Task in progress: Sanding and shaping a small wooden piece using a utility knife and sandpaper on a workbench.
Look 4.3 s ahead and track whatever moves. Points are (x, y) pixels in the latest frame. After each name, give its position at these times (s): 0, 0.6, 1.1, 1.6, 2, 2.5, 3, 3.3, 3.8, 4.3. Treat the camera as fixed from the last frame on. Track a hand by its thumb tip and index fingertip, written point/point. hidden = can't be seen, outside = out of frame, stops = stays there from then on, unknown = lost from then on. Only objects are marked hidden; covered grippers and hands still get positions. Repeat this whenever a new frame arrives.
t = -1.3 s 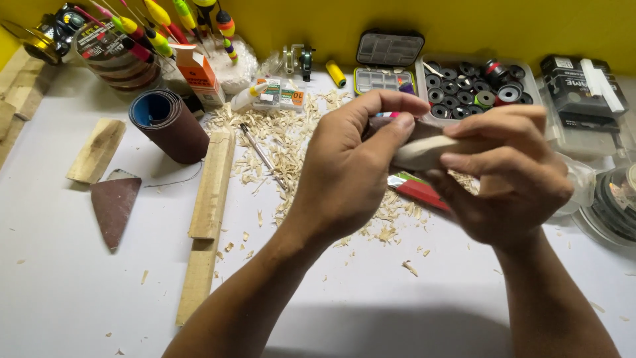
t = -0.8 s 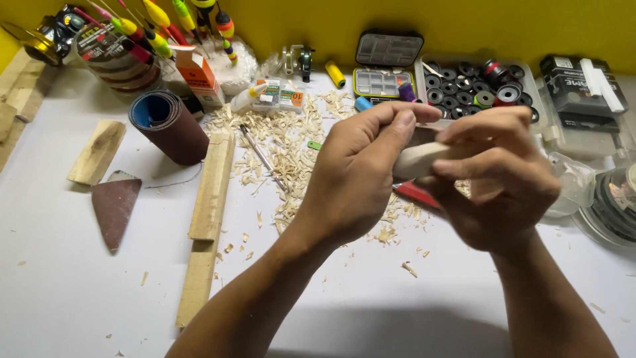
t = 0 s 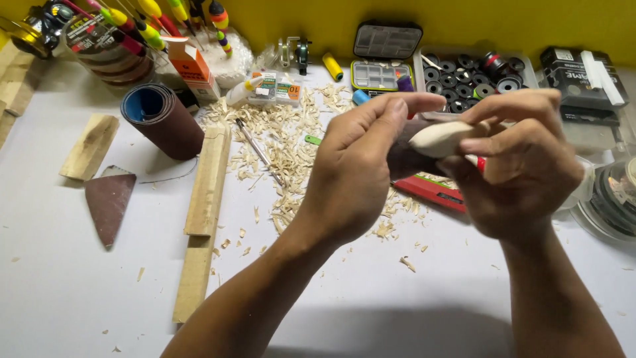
small carved wooden lure body: (447, 138) (436, 146) (448, 142) (427, 170) (460, 142) (425, 170) (446, 131) (425, 129) (436, 118) (418, 111)
folded dark brown sandpaper piece: (407, 152) (401, 152) (405, 152) (419, 147) (412, 156) (421, 146) (411, 155) (390, 140) (433, 172) (545, 136)
left hand: (400, 102)/(443, 106) (401, 103)/(438, 89) (399, 103)/(435, 79) (417, 112)/(446, 83) (408, 106)/(437, 62) (419, 117)/(444, 80) (404, 103)/(429, 64) (445, 148)/(450, 115) (425, 95)/(408, 131) (402, 86)/(394, 105)
right hand: (443, 149)/(472, 155) (438, 153)/(462, 161) (453, 162)/(476, 157) (422, 194)/(451, 192) (462, 160)/(495, 162) (428, 194)/(457, 189) (457, 147)/(475, 147) (443, 143)/(453, 144) (405, 192)/(429, 148) (524, 114)/(559, 125)

